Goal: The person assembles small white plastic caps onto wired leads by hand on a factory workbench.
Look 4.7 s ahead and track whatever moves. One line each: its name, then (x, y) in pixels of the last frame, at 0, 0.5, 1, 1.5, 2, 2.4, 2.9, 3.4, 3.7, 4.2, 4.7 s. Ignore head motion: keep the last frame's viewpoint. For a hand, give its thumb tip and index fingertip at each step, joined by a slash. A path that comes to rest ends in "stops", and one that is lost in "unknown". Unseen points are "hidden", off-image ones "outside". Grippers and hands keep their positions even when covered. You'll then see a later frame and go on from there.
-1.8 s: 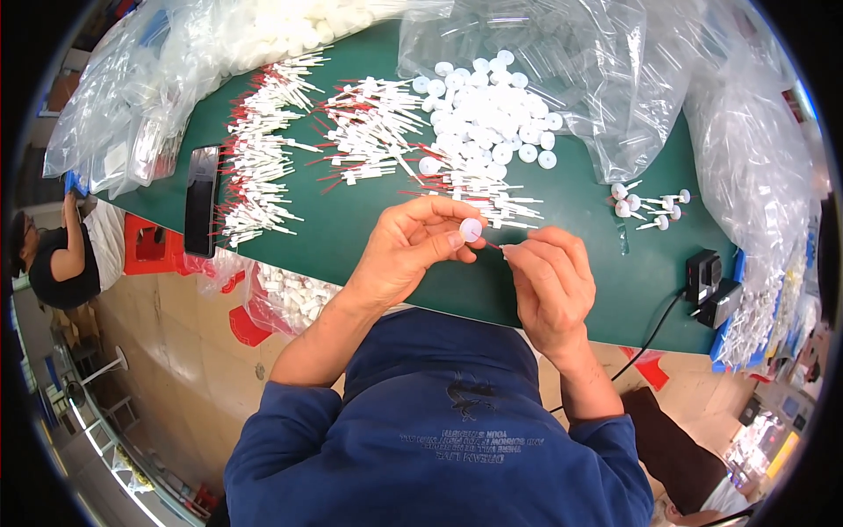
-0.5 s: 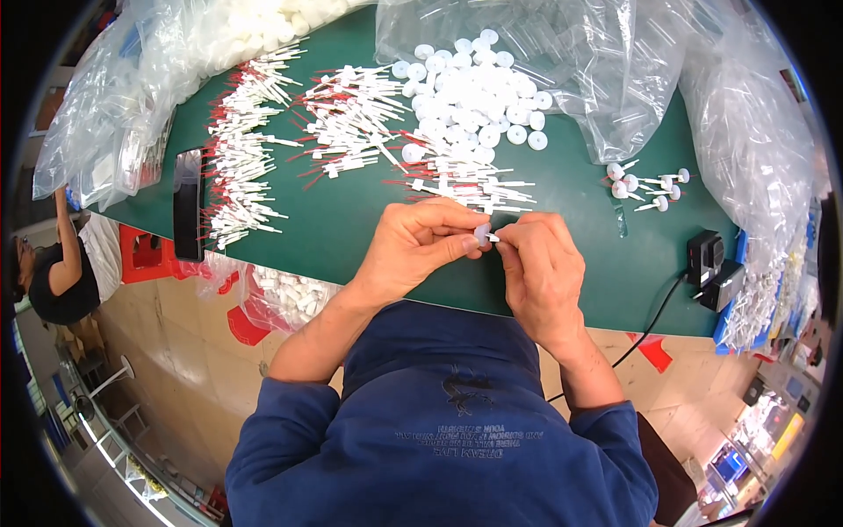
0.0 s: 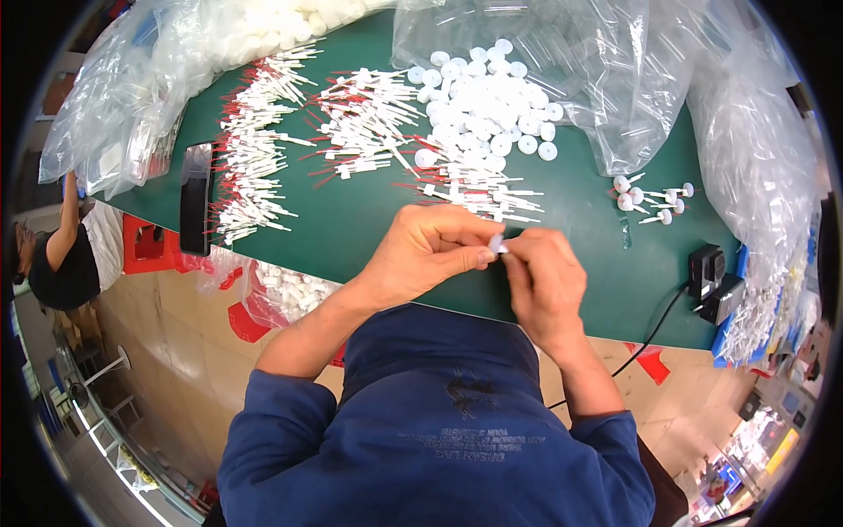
white round plastic cap: (424, 158) (431, 160) (382, 138) (485, 210) (484, 204) (481, 203) (494, 221) (499, 233) (503, 239) hidden hidden
white lead with red wire: hidden (496, 218) (538, 236) (519, 233) (522, 231) (516, 230) (510, 235) (509, 239) (511, 244) hidden hidden
left hand: (488, 257)/(499, 233) (425, 164)/(424, 147) (385, 144)/(390, 123) (489, 217)/(501, 200) (473, 210)/(491, 179) (475, 213)/(488, 179) (484, 232)/(498, 203) (486, 240)/(503, 218) (494, 243)/(512, 226) (508, 171)/(501, 154) (481, 181)/(489, 170)
right hand: (510, 250)/(510, 246) (512, 229)/(513, 219) (542, 243)/(547, 234) (525, 240)/(524, 225) (525, 238)/(527, 223) (522, 246)/(522, 227) (516, 248)/(517, 229) (515, 246)/(518, 234) (510, 247)/(511, 238) (591, 213)/(597, 197) (541, 223)/(543, 215)

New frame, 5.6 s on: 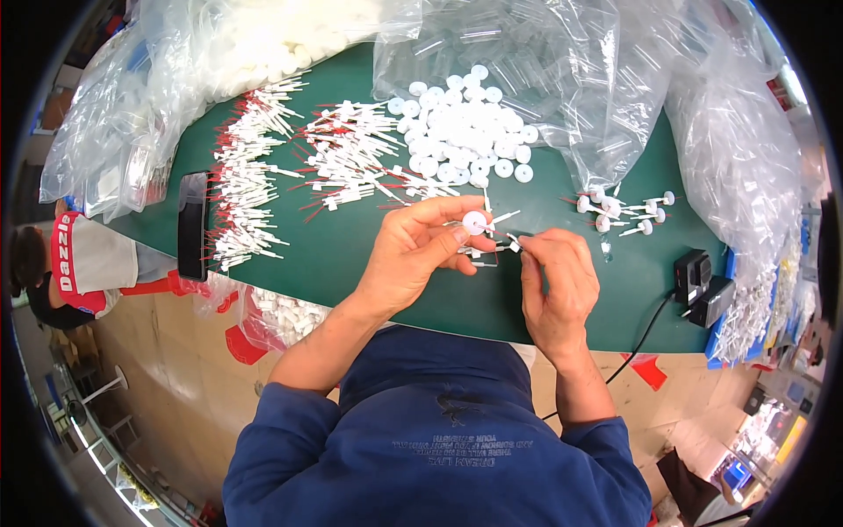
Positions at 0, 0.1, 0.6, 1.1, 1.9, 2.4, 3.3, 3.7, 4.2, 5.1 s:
white round plastic cap: (474, 223) (475, 223) (485, 245) (485, 254) (486, 249) (485, 258) hidden hidden hidden hidden
white lead with red wire: (515, 245) (515, 246) (502, 255) (503, 249) (502, 255) (492, 262) hidden hidden hidden hidden
white round plastic cap: hidden hidden hidden hidden hidden hidden (413, 168) (419, 227) (442, 236) (464, 255)
white lead with red wire: hidden hidden hidden hidden hidden hidden (459, 262) (484, 265) stops
left hand: (466, 228)/(481, 202) (467, 231)/(480, 201) (476, 254)/(494, 233) (474, 258)/(491, 241) (476, 250)/(490, 234) (475, 260)/(492, 243) (413, 166)/(412, 151) (397, 226)/(421, 204) (429, 238)/(450, 216) (455, 263)/(472, 238)
right hand: (527, 252)/(526, 239) (528, 252)/(527, 240) (511, 261)/(508, 248) (492, 271)/(501, 266) (507, 263)/(512, 261) (494, 263)/(499, 261) (476, 276)/(476, 266) (493, 275)/(499, 265) (500, 264)/(495, 249) (491, 267)/(492, 250)

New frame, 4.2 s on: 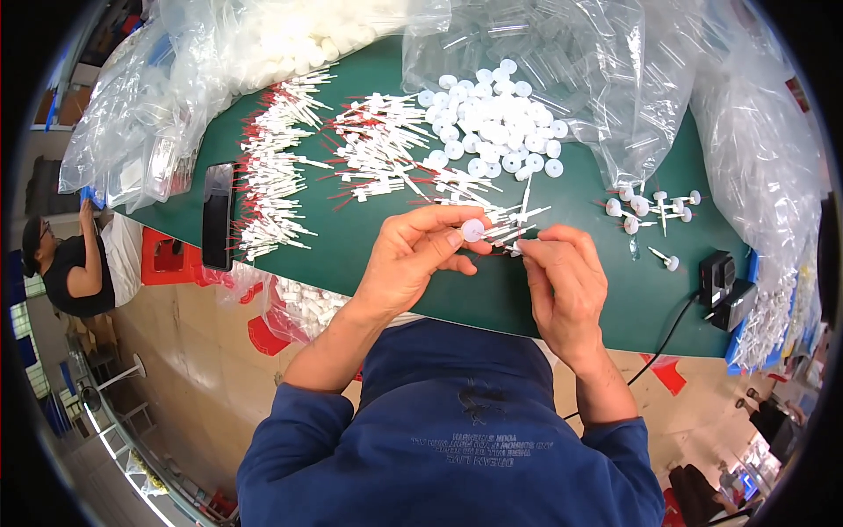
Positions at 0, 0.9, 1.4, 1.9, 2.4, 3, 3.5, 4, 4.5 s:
white round plastic cap: (472, 229) (494, 249) (498, 253) (597, 212) hidden hidden hidden hidden hidden
white lead with red wire: (515, 249) (511, 253) (508, 256) (607, 216) hidden hidden hidden hidden hidden
white round plastic cap: hidden hidden hidden hidden (473, 170) (490, 217) (502, 235) (507, 247) hidden
white lead with red wire: hidden hidden hidden hidden (523, 216) (534, 235) (521, 242) (515, 250) hidden
left hand: (459, 231)/(480, 209) (485, 256)/(501, 232) (488, 259)/(505, 238) (486, 213)/(493, 166) (477, 180)/(476, 158) (477, 220)/(497, 199) (494, 242)/(507, 213) (496, 253)/(511, 230) (446, 169)/(434, 146)
right hand: (529, 259)/(525, 243) (520, 262)/(522, 244) (516, 260)/(516, 251) (604, 226)/(611, 211) (541, 223)/(531, 206) (541, 241)/(543, 230) (530, 249)/(533, 240) (521, 253)/(521, 244) (631, 208)/(639, 196)

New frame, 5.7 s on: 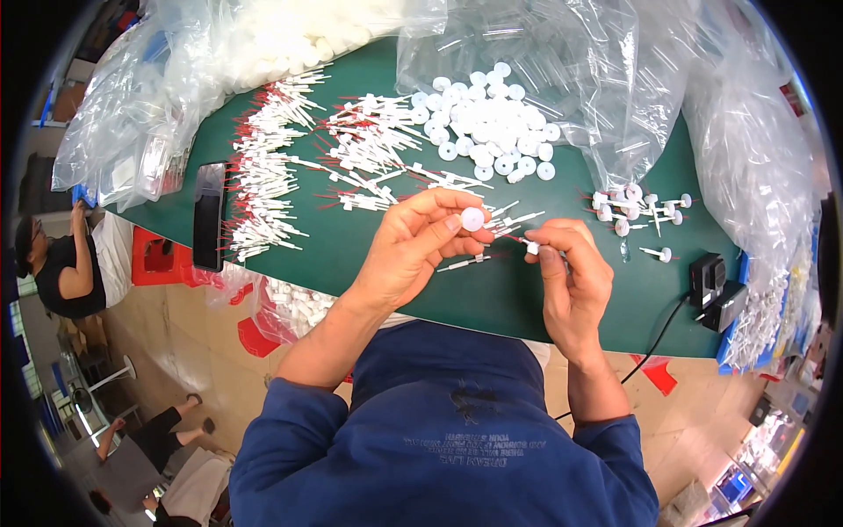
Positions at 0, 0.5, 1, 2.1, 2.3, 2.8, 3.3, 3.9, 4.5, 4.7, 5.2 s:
white round plastic cap: (472, 219) (476, 225) (480, 229) (498, 252) (563, 217) hidden hidden hidden hidden hidden hidden
white lead with red wire: (532, 246) (524, 242) (519, 246) (504, 256) (571, 221) hidden hidden hidden hidden hidden hidden
white round plastic cap: (448, 152) (448, 152) (448, 152) (448, 152) (448, 152) (448, 154) (456, 236) (502, 244) (479, 222) (481, 224) (481, 235)
white lead with red wire: (476, 260) (476, 260) (476, 260) (476, 260) (476, 260) (476, 256) (533, 268) (519, 258) (527, 257) (519, 254) (519, 256)
left hand: (455, 213)/(476, 200) (459, 221)/(480, 206) (473, 234)/(484, 214) (485, 256)/(502, 239) (485, 208)/(485, 169) (443, 163)/(448, 141) (462, 232)/(473, 229) (498, 243)/(506, 242) (464, 222)/(487, 199) (470, 228)/(489, 201) (474, 242)/(486, 219)
right hand: (537, 245)/(532, 236) (533, 241)/(527, 232) (529, 242)/(522, 235) (504, 258)/(505, 251) (572, 229)/(576, 221) (481, 286)/(469, 266) (537, 275)/(540, 268) (513, 265)/(519, 250) (527, 262)/(528, 252) stops

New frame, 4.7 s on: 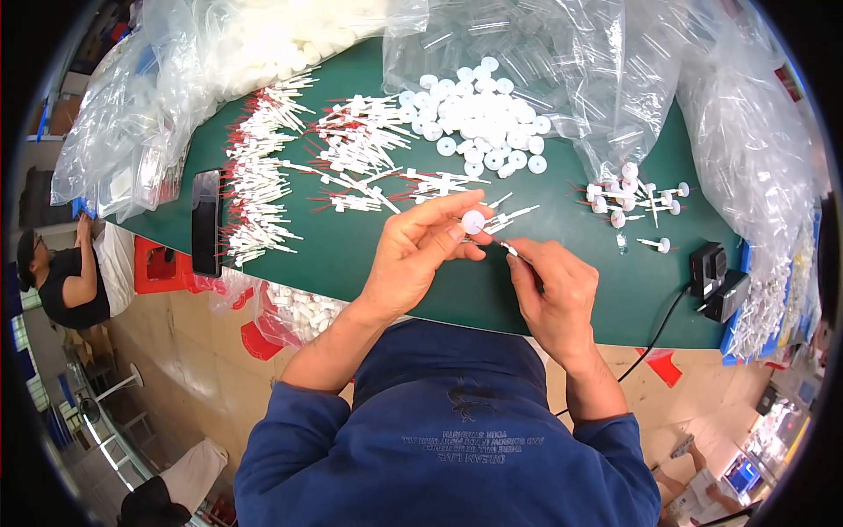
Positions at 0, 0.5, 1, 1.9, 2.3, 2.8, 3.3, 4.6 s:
white round plastic cap: (473, 221) (473, 233) (490, 245) (553, 230) hidden hidden hidden hidden
white lead with red wire: (512, 250) (512, 252) (510, 249) (565, 232) hidden hidden hidden hidden
white round plastic cap: (474, 167) (474, 167) (474, 167) (474, 167) (474, 163) (460, 210) (480, 225) (512, 250)
white lead with red wire: hidden hidden hidden hidden hidden (536, 240) (530, 240) (518, 254)
left hand: (462, 226)/(480, 197) (466, 240)/(478, 216) (479, 249)/(494, 229) (511, 246)/(519, 220) (473, 170)/(466, 151) (448, 210)/(465, 194) (472, 229)/(487, 208) (505, 259)/(517, 240)
right hand: (513, 257)/(515, 247) (515, 260)/(515, 251) (511, 258)/(514, 245) (562, 236)/(567, 228) (526, 233)/(520, 218) (545, 246)/(546, 236) (538, 247)/(539, 239) (520, 257)/(522, 249)

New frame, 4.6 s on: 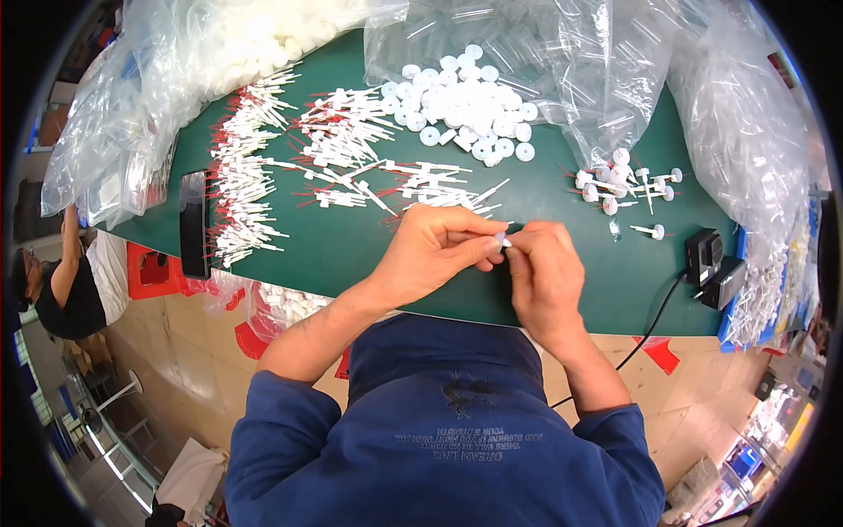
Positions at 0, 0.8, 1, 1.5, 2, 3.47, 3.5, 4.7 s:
white round plastic cap: hidden (432, 188) (445, 207) (460, 214) (472, 222) hidden hidden hidden
white lead with red wire: hidden (491, 234) (519, 235) (504, 235) (507, 237) hidden hidden hidden
left hand: (494, 249)/(506, 230) (441, 193)/(441, 176) (446, 208)/(457, 189) (449, 215)/(470, 193) (467, 234)/(474, 205) (479, 160)/(485, 141) (480, 159)/(486, 140) (453, 216)/(469, 197)
right hand: (510, 247)/(511, 238) (509, 239)/(509, 234) (535, 239)/(535, 233) (522, 243)/(521, 236) (524, 244)/(523, 237) (525, 234)/(527, 212) (497, 243)/(497, 224) (525, 241)/(522, 226)

